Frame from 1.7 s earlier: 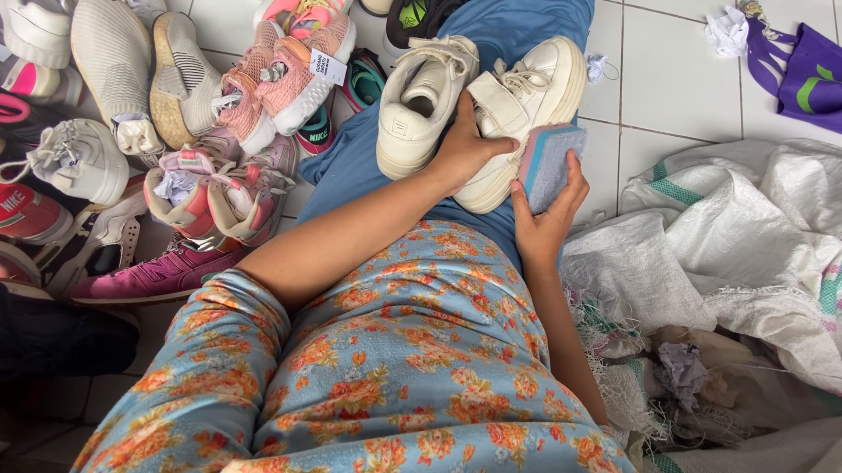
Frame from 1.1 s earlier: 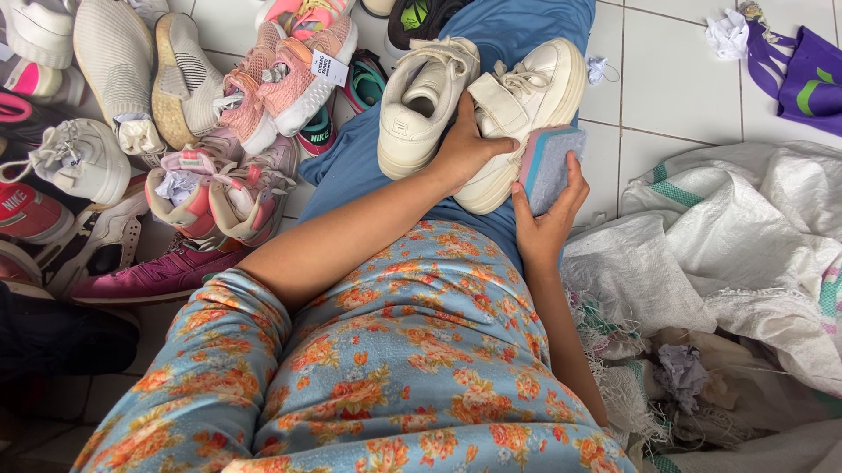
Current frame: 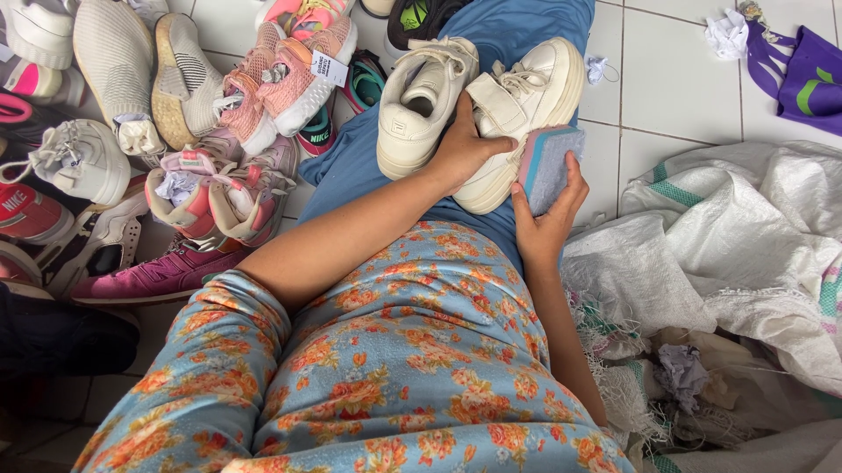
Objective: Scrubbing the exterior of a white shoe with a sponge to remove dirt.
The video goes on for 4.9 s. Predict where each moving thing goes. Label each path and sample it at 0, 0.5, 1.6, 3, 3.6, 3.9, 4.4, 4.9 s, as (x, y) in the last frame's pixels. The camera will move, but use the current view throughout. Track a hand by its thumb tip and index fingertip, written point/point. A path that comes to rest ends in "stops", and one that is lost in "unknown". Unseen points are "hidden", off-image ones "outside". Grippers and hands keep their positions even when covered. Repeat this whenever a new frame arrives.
white sneaker with strap: (521, 121) (521, 122) (519, 122) (519, 118) (528, 129) (522, 124) (538, 106) (546, 83)
pink, blue and grey sponge: (551, 166) (551, 166) (549, 167) (566, 133) (587, 91) (584, 93) (604, 132) (557, 151)
left hand: (515, 141)/(472, 82) (519, 142)/(475, 82) (521, 141)/(475, 81) (514, 148)/(493, 89) (524, 160)/(510, 93) (525, 160)/(509, 89) (522, 138)/(497, 82) (522, 124)/(503, 77)
right hand: (516, 183)/(571, 155) (514, 183)/(571, 154) (515, 184)/(571, 155) (540, 157)/(583, 121) (563, 121)/(602, 65) (558, 129)/(600, 68) (572, 145)/(628, 117) (525, 175)/(577, 145)

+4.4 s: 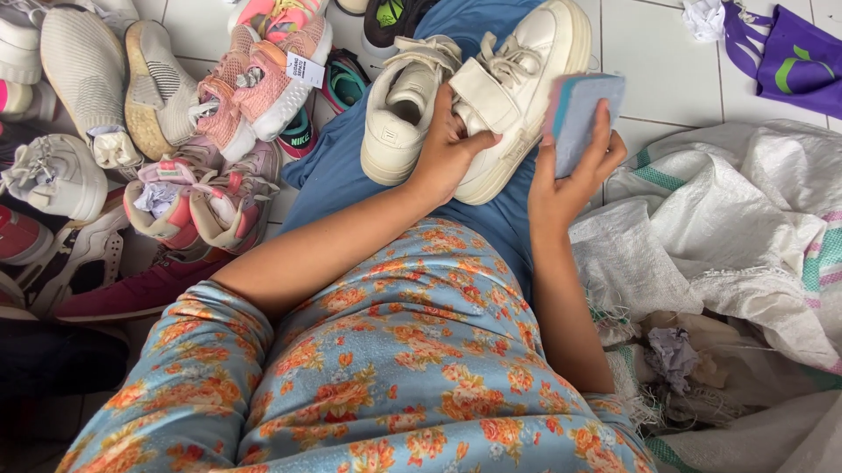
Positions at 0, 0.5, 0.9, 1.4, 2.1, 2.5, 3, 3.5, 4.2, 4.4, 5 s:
white sneaker with strap: (516, 99) (521, 76) (530, 73) (528, 118) (576, 103) (534, 86) (498, 97) (493, 93) (491, 89) (485, 100) (489, 106)
pink, blue and grey sponge: (581, 122) (536, 143) (554, 144) (571, 170) (682, 158) (562, 135) (547, 126) (529, 153) (532, 115) (530, 102) (555, 109)
left hand: (501, 133)/(473, 77) (500, 118)/(478, 72) (511, 108)/(456, 26) (532, 146)/(523, 64) (572, 138)/(591, 64) (521, 69)/(516, 19) (469, 46)/(467, 20) (462, 46)/(458, 22) (468, 54)/(465, 31) (471, 58)/(467, 34) (461, 58)/(460, 36)
right hand: (550, 137)/(604, 106) (506, 170)/(556, 136) (526, 163)/(580, 134) (568, 178)/(591, 161) (647, 192)/(742, 165) (523, 161)/(578, 136) (517, 149)/(564, 113) (506, 180)/(539, 141) (508, 141)/(547, 102) (500, 131)/(547, 86) (525, 133)/(572, 90)

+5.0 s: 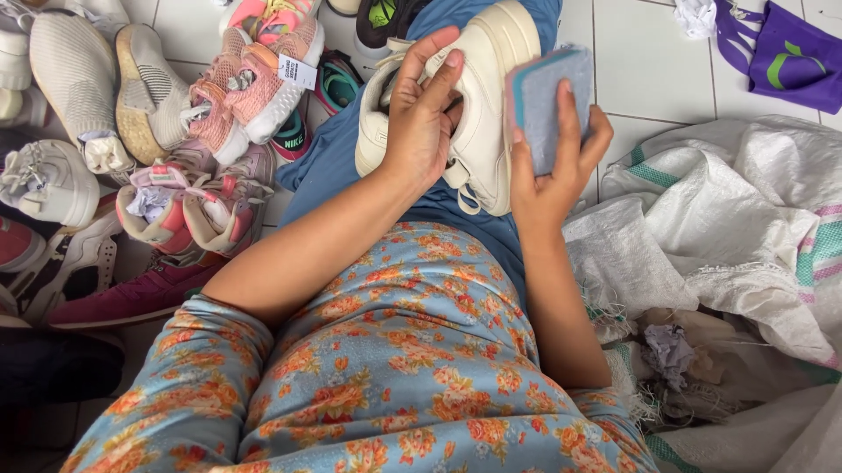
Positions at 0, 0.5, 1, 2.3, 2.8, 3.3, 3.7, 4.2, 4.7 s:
white sneaker with strap: (484, 105) (488, 85) (484, 97) (483, 88) (484, 92) (485, 108) (480, 110) (484, 81) (484, 105)
pink, blue and grey sponge: (550, 108) (500, 159) (531, 120) (516, 142) (521, 143) (549, 86) (541, 90) (506, 145) (548, 150)
right hand: (520, 132)/(566, 89) (479, 183)/(509, 146) (505, 145)/(545, 105) (494, 172)/(532, 128) (501, 169)/(534, 129) (515, 116)/(566, 65) (506, 119)/(559, 67) (488, 171)/(518, 131) (523, 167)/(561, 131)

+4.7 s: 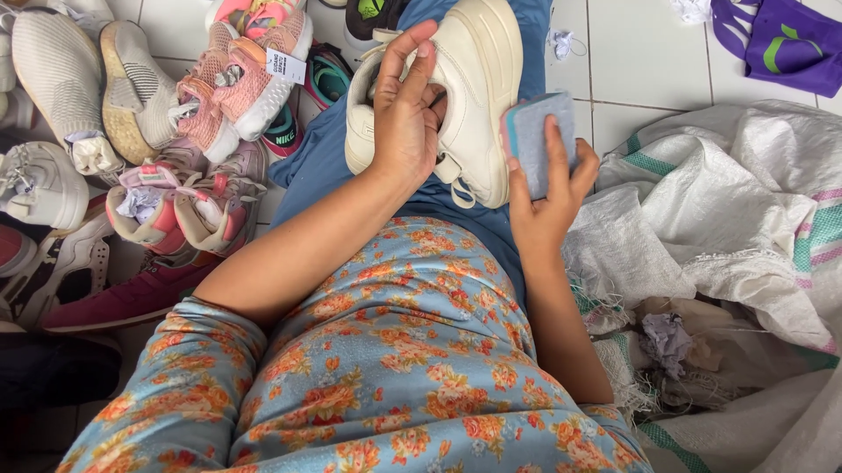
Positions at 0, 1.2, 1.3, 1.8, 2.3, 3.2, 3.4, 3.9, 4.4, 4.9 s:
white sneaker with strap: (474, 99) (475, 103) (469, 103) (471, 90) (475, 101) (538, 92) (564, 117) (494, 135) (485, 131) (487, 136)
pink, blue and grey sponge: (539, 143) (541, 65) (527, 88) (521, 132) (549, 162) (608, 137) (662, 154) (574, 174) (534, 142) (538, 98)
left hand: (428, 48)/(431, 30) (441, 58)/(442, 37) (440, 56)/(441, 35) (429, 53)/(424, 37) (428, 50)/(423, 33) (520, 104)/(502, 36) (554, 161)/(545, 92) (503, 200)/(537, 173) (486, 214)/(520, 212) (478, 210)/(507, 215)
right hand: (515, 161)/(552, 124) (509, 92)/(556, 34) (496, 118)/(542, 64) (496, 155)/(532, 115) (525, 181)/(562, 146) (562, 172)/(633, 126) (614, 181)/(699, 137) (562, 191)/(590, 152) (529, 157)/(545, 113) (532, 111)/(547, 74)

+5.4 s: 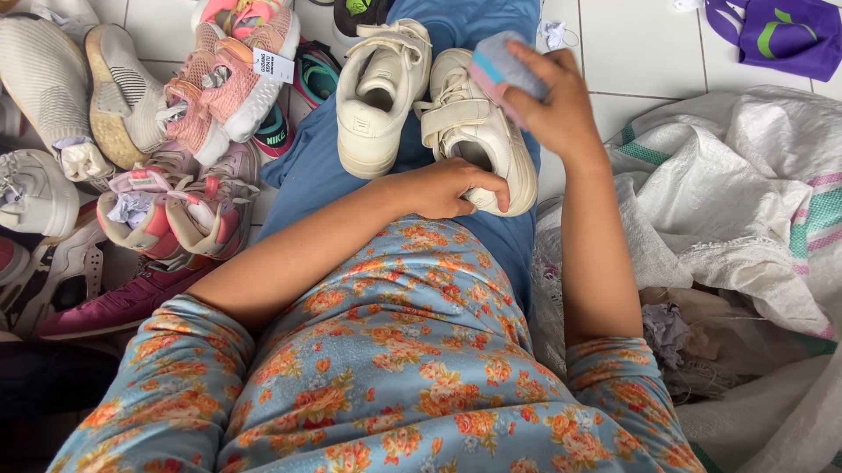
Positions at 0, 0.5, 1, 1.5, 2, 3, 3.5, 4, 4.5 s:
white sneaker with strap: (476, 131) (478, 119) (467, 132) (458, 111) (494, 92) (494, 174) stops
white sneaker with strap: (379, 97) (379, 97) (387, 96) (382, 90) (385, 95) (400, 77) (350, 64) (354, 77) (342, 88)
pink, blue and grey sponge: (507, 76) (538, 98) (534, 116) (450, 200) (465, 175) (517, 206) (446, 64) (467, 53) (377, 90)
left hand: (472, 207)/(501, 211) (488, 198)/(500, 190) (419, 127)/(393, 69) (393, 145)/(377, 105) (384, 68)/(360, 45) (374, 29)/(373, 12) (368, 83)/(342, 51) (390, 129)/(368, 117) (400, 157)/(411, 169)
right hand: (505, 90)/(512, 42) (533, 109)/(549, 63) (532, 132)/(561, 70) (462, 210)/(431, 150) (474, 192)/(464, 137) (529, 224)/(512, 161) (438, 104)/(459, 47) (451, 87)/(463, 24) (382, 133)/(350, 73)

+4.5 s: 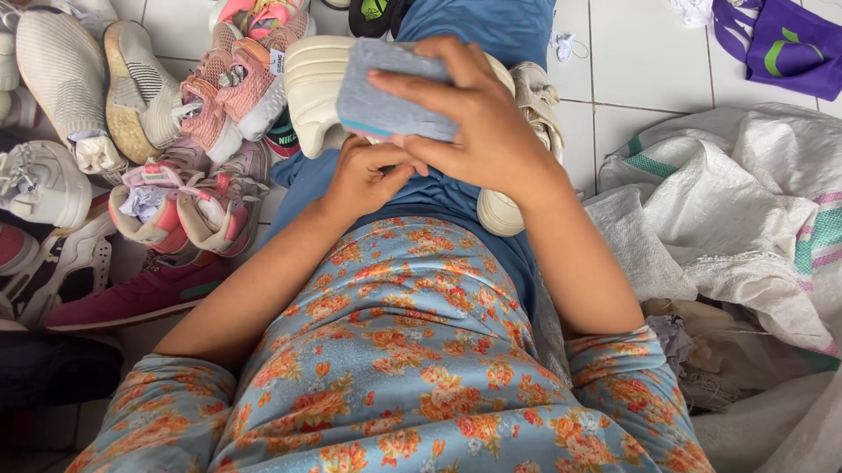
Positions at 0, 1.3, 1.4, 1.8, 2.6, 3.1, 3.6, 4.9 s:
white sneaker with strap: (362, 89) (378, 83) (370, 86) (352, 87) (371, 77) (375, 70) (371, 79) (359, 77)
pink, blue and grey sponge: (399, 92) (502, 74) (450, 95) (396, 85) (488, 54) (478, 60) (445, 74) (387, 119)
left hand: (415, 160)/(425, 171) (401, 149)/(419, 169) (409, 154)/(424, 173) (417, 159)/(426, 179) (378, 108)/(353, 100) (365, 98)/(332, 79) (336, 85)/(310, 69) (331, 71)/(297, 44)
right hand: (401, 134)/(374, 75) (481, 113)/(504, 45) (437, 140)/(441, 74) (398, 128)/(375, 65) (468, 89)/(493, 31) (454, 92)/(497, 41) (424, 106)/(465, 63) (382, 154)/(395, 105)

